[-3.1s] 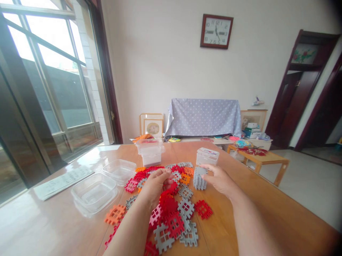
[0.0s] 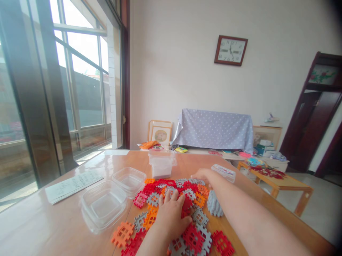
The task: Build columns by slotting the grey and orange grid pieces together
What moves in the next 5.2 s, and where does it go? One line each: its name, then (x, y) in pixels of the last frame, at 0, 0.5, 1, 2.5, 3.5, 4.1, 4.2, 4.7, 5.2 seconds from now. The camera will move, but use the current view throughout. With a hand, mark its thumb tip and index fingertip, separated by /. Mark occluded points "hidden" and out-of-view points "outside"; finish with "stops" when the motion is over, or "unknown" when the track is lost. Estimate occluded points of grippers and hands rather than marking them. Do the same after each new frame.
small grey grid piece: hidden hidden hidden hidden (188, 202) (182, 195) (183, 192) (187, 192) (200, 194)
left hand: (191, 221)/(186, 196) (191, 220)/(185, 200) (188, 219)/(179, 192) (186, 215)/(179, 195) (187, 216)/(179, 191) unknown

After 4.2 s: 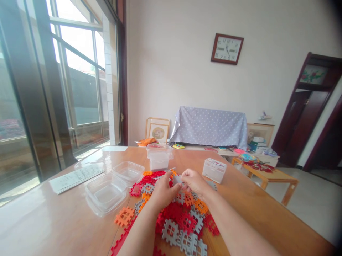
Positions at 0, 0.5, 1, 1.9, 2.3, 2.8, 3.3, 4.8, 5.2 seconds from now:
small grey grid piece: (178, 181) (181, 180) (192, 181) (211, 183) (210, 183) hidden hidden hidden hidden
left hand: (180, 184)/(175, 173) (180, 177)/(177, 176) (189, 183)/(184, 177) (189, 181)/(185, 180) (189, 180)/(185, 181) (179, 173)/(176, 174) (171, 170)/(170, 171) (176, 173)/(174, 175) (177, 173)/(174, 175)
right hand: (182, 179)/(182, 179) (186, 187)/(186, 185) (199, 188)/(195, 176) (216, 188)/(213, 180) (222, 182)/(221, 177) (187, 167)/(185, 163) (178, 177)/(185, 168) unknown

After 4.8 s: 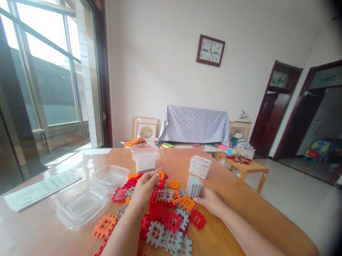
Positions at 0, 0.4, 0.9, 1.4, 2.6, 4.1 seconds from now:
grey grid piece column: hidden (194, 187) (190, 181) (183, 173) (175, 169) (175, 169)
left hand: (161, 174)/(159, 176) (161, 174)/(159, 176) (161, 174)/(159, 177) (160, 174)/(158, 177) (158, 173)/(157, 177) (168, 201)/(171, 194)

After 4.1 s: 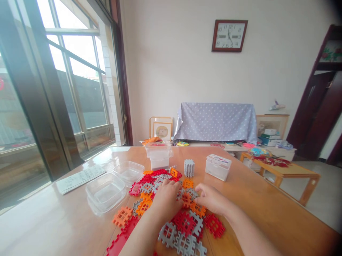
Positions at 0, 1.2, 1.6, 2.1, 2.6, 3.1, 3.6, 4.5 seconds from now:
orange grid piece: (198, 209) (198, 209) (208, 199) (206, 199) stops
pale orange grid piece: (186, 199) (186, 199) (186, 199) (186, 199) (186, 199) (187, 200) (190, 194) (220, 211)
left hand: (179, 200)/(183, 193) (180, 196)/(183, 191) (183, 209)/(190, 198) (183, 211)/(186, 194) (188, 213)/(185, 193) (189, 213)/(186, 194) (193, 203)/(195, 188) (189, 195)/(191, 191)
right hand: (196, 201)/(195, 193) (202, 188)/(199, 184) (206, 200)/(204, 194) (207, 200)/(205, 193) unknown

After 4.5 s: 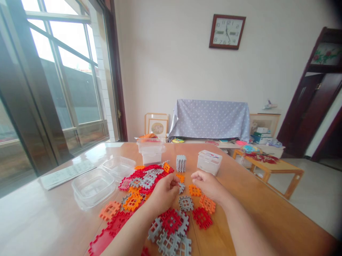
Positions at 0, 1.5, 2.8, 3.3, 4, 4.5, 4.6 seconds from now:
pale orange grid piece: (207, 204) (184, 180) (195, 188) (195, 187) hidden hidden hidden
left hand: (177, 189)/(180, 185) (182, 177)/(183, 182) (174, 175)/(172, 177) (173, 175)/(171, 177) (162, 172)/(162, 173) (164, 174)/(165, 176) (164, 175)/(165, 176)
right hand: (194, 180)/(192, 180) (185, 181)/(189, 182) (195, 196)/(196, 189) (194, 191)/(193, 182) (182, 184)/(177, 176) (180, 182)/(177, 175) (181, 181)/(178, 179)

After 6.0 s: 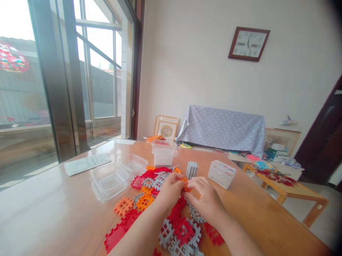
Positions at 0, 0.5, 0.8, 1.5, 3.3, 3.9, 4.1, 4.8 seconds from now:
orange grid piece: (186, 185) (194, 191) (207, 194) (206, 197) hidden hidden hidden hidden
left hand: (186, 182)/(184, 179) (192, 188)/(189, 181) (188, 181)/(185, 180) (180, 176)/(178, 176) (179, 201)/(180, 188) (167, 180)/(170, 175) (171, 184)/(175, 184) (175, 203)/(179, 197)
right hand: (189, 192)/(187, 188) (196, 200)/(193, 183) (209, 198)/(206, 187) (206, 199)/(204, 188) (193, 203)/(183, 186) (188, 202)/(181, 189) (189, 199)/(182, 190) (187, 206)/(181, 195)

